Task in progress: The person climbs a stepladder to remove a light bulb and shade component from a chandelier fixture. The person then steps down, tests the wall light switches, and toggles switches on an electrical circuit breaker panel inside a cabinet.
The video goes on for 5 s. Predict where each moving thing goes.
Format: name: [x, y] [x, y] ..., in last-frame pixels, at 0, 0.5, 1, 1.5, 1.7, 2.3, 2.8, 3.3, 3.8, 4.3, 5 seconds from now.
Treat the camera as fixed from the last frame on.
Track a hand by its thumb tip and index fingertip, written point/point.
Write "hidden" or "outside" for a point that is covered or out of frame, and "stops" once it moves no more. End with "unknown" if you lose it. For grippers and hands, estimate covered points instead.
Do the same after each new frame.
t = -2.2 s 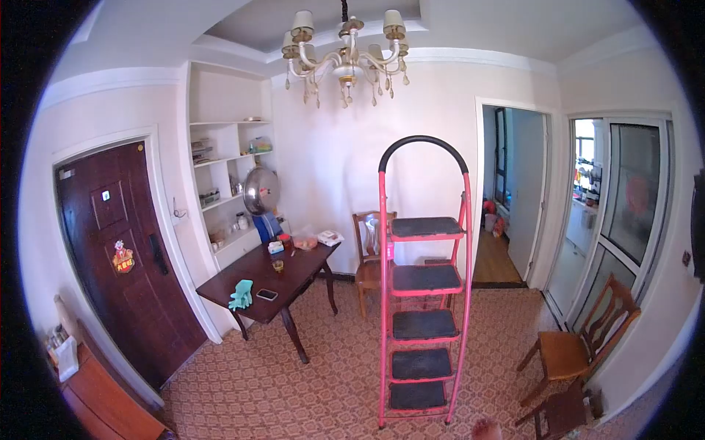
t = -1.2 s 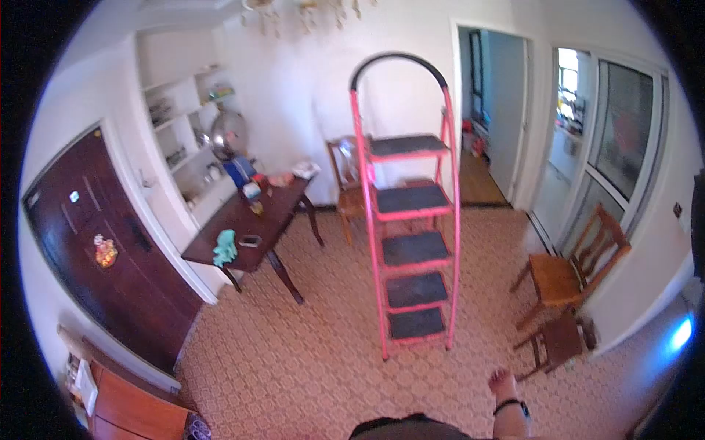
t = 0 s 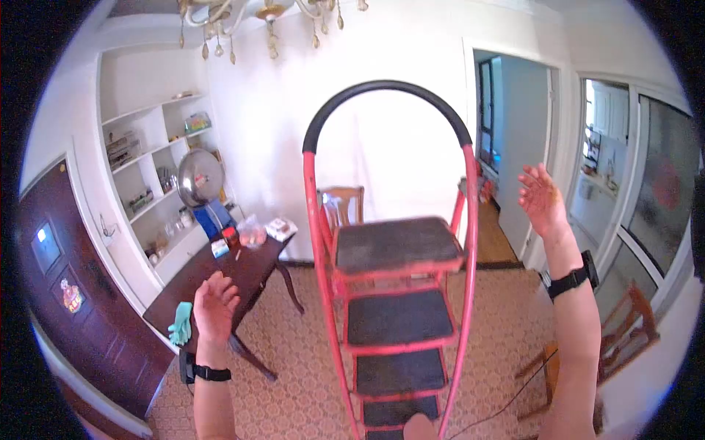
left hand: [202, 279]/[218, 271] [271, 122]/[289, 121] [293, 84]/[313, 81] [294, 88]/[319, 87] [295, 84]/[321, 85] [311, 82]/[331, 87] [320, 93]/[331, 101] [317, 91]/[327, 99] [322, 51]/[330, 62] [292, 1]/[291, 12] outside
right hand: [544, 164]/[527, 166] [447, 50]/[436, 56] [424, 63]/[416, 71] [412, 67]/[403, 74] [410, 69]/[402, 78] [413, 64]/[403, 68] [406, 77]/[402, 82] [401, 90]/[400, 98] [408, 90]/[410, 96] [432, 20]/[430, 26] outside

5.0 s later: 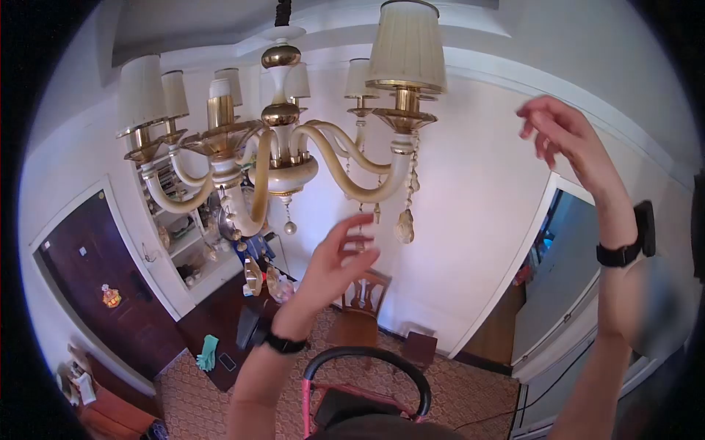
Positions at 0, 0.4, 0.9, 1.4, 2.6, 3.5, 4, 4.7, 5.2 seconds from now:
cream pleated lampshade with gold rim: [407, 48] [407, 48] [404, 56] [375, 36] [377, 72] stops
left hand: [376, 253]/[370, 217] [413, 162]/[373, 133] [411, 150]/[393, 145] [391, 119]/[380, 129] [376, 179]/[370, 166] [381, 175]/[379, 166] [364, 184]/[360, 167] [363, 163]/[362, 156] [362, 123]/[360, 135]
right hand: [537, 109]/[524, 116] [461, 98]/[464, 85] [429, 90]/[420, 27] [395, 45]/outside [393, 11]/[390, 14] [417, 7]/[417, 12] outside outside outside

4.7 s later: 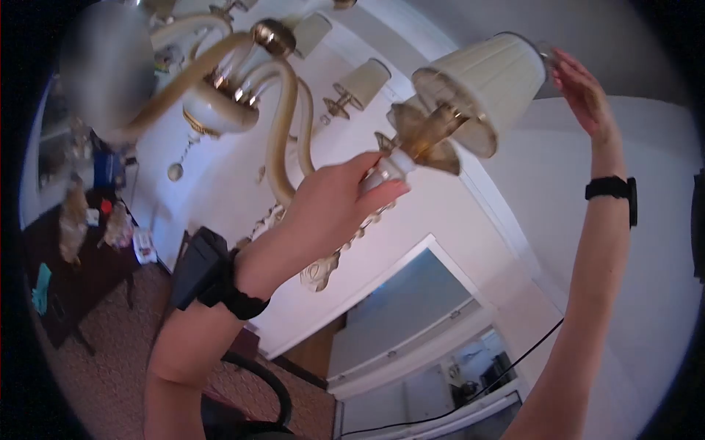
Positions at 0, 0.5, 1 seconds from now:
small clear light bulb: [548, 55] [583, 78] [569, 49]
left hand: [401, 188]/[376, 166] [450, 153]/[411, 150] [421, 134]/[382, 142]
right hand: [565, 67]/[551, 51] [599, 90]/[585, 76] [582, 50]/[570, 42]

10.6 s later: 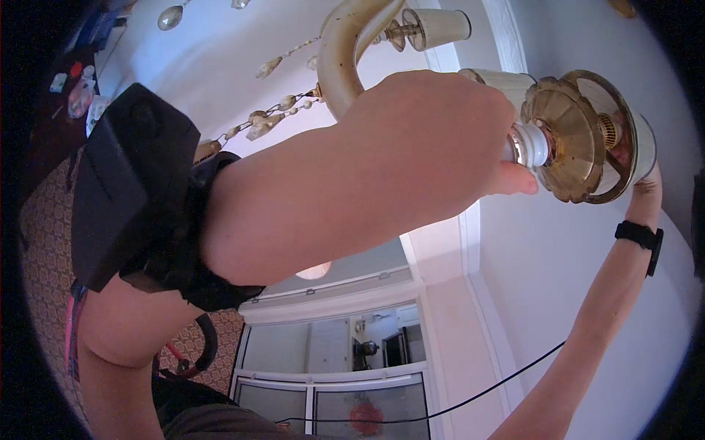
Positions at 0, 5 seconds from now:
left hand: [514, 180]/[458, 155] [510, 186]/[471, 144]
right hand: [628, 134]/[618, 115] [609, 127]/[596, 112]

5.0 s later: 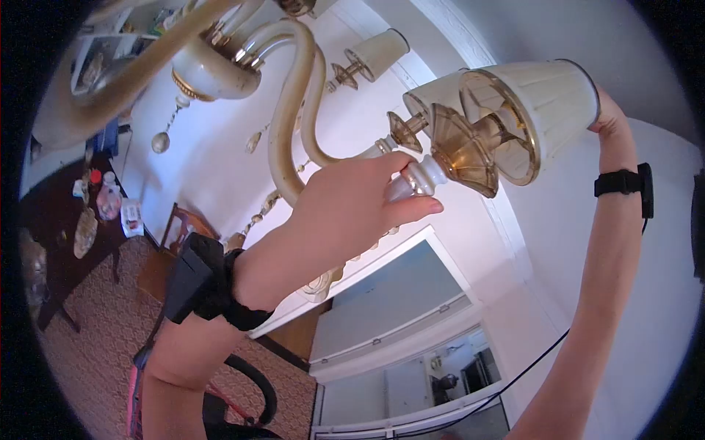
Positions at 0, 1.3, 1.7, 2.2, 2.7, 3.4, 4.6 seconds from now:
cream pleated lampshade with gold rim: [532, 115] [532, 115] [522, 118] [490, 108] [494, 112] [501, 109] [509, 121]
left hand: [437, 207]/[398, 182] [454, 208]/[434, 187] [444, 198]/[422, 171] [430, 192]/[418, 163] [430, 130]/[418, 102] [488, 85]/[468, 98] [527, 103]/[505, 113]
right hand: [564, 79]/[547, 71] [531, 216]/[533, 202] [502, 169]/[500, 158] [473, 117]/[468, 142] [477, 121]/[471, 134] [491, 123]/[469, 128] [502, 151]/[503, 139]

